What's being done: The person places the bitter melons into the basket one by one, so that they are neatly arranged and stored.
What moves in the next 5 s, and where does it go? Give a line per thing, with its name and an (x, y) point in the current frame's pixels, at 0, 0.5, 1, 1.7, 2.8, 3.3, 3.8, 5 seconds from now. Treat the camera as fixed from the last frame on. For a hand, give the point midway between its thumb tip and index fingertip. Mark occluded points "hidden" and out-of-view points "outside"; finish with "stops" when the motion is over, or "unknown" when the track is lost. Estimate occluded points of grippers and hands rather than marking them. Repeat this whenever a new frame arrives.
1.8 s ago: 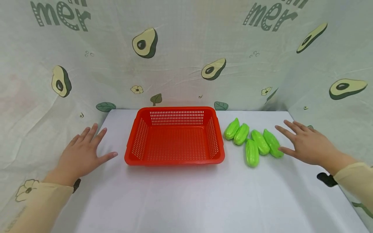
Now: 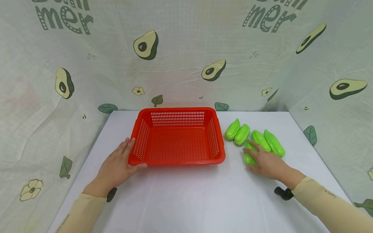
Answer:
green bitter melon: (251, 153) (251, 153) (251, 152) (257, 150) (171, 124) (158, 134) (152, 138) (151, 139)
right hand: (248, 161) (248, 159) (248, 158) (254, 157) (168, 130) (155, 137) (148, 141) (147, 142)

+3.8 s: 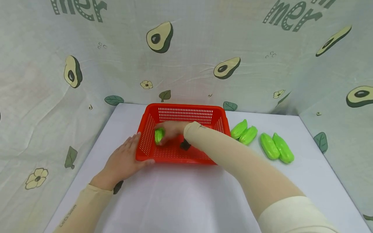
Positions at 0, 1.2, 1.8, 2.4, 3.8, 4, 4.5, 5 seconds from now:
green bitter melon: (248, 136) (248, 136) (248, 136) (248, 136) (252, 141) (255, 140) (249, 120) (202, 121)
right hand: (155, 138) (154, 138) (162, 128) (246, 126) (249, 144) (252, 143) (246, 126) (198, 125)

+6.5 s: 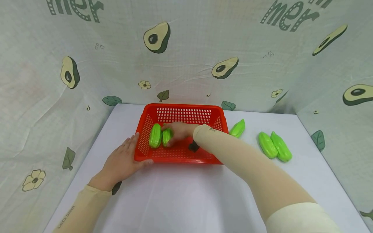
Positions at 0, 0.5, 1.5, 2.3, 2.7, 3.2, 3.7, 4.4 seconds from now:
green bitter melon: (237, 129) (237, 129) (237, 129) (237, 129) (240, 132) (241, 132) (241, 132) (245, 116)
right hand: (163, 139) (163, 138) (189, 117) (240, 125) (236, 130) (237, 131) (237, 131) (243, 117)

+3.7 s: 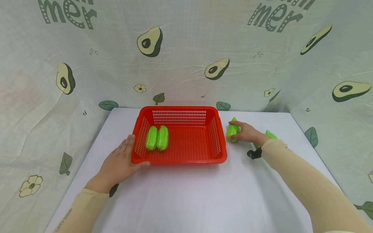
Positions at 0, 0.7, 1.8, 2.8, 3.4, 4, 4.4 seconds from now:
green bitter melon: (233, 131) (237, 115) (178, 125) (173, 137) stops
right hand: (232, 131) (236, 116) (175, 128) (169, 138) (170, 135) (232, 120) (258, 133)

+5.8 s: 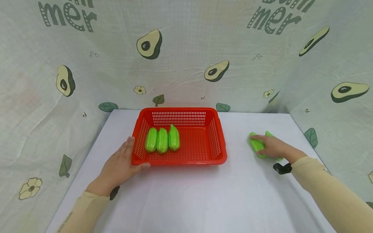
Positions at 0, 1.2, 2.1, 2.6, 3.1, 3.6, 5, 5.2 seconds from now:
green bitter melon: (258, 145) (258, 144) (255, 130) (224, 113) (195, 121) (187, 130) (184, 137) (184, 138)
right hand: (256, 146) (257, 146) (253, 132) (223, 116) (191, 123) (183, 132) (180, 139) (180, 139)

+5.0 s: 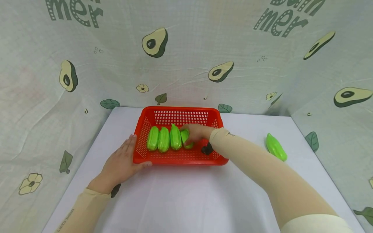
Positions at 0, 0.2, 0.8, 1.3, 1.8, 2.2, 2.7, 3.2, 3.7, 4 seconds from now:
green bitter melon: (276, 148) (276, 148) (276, 148) (276, 148) (276, 148) (279, 148) (279, 150) (279, 151) (273, 138) (261, 122)
right hand: (182, 139) (182, 139) (183, 135) (222, 117) (275, 137) (274, 147) (275, 149) (275, 149) (267, 135) (253, 120)

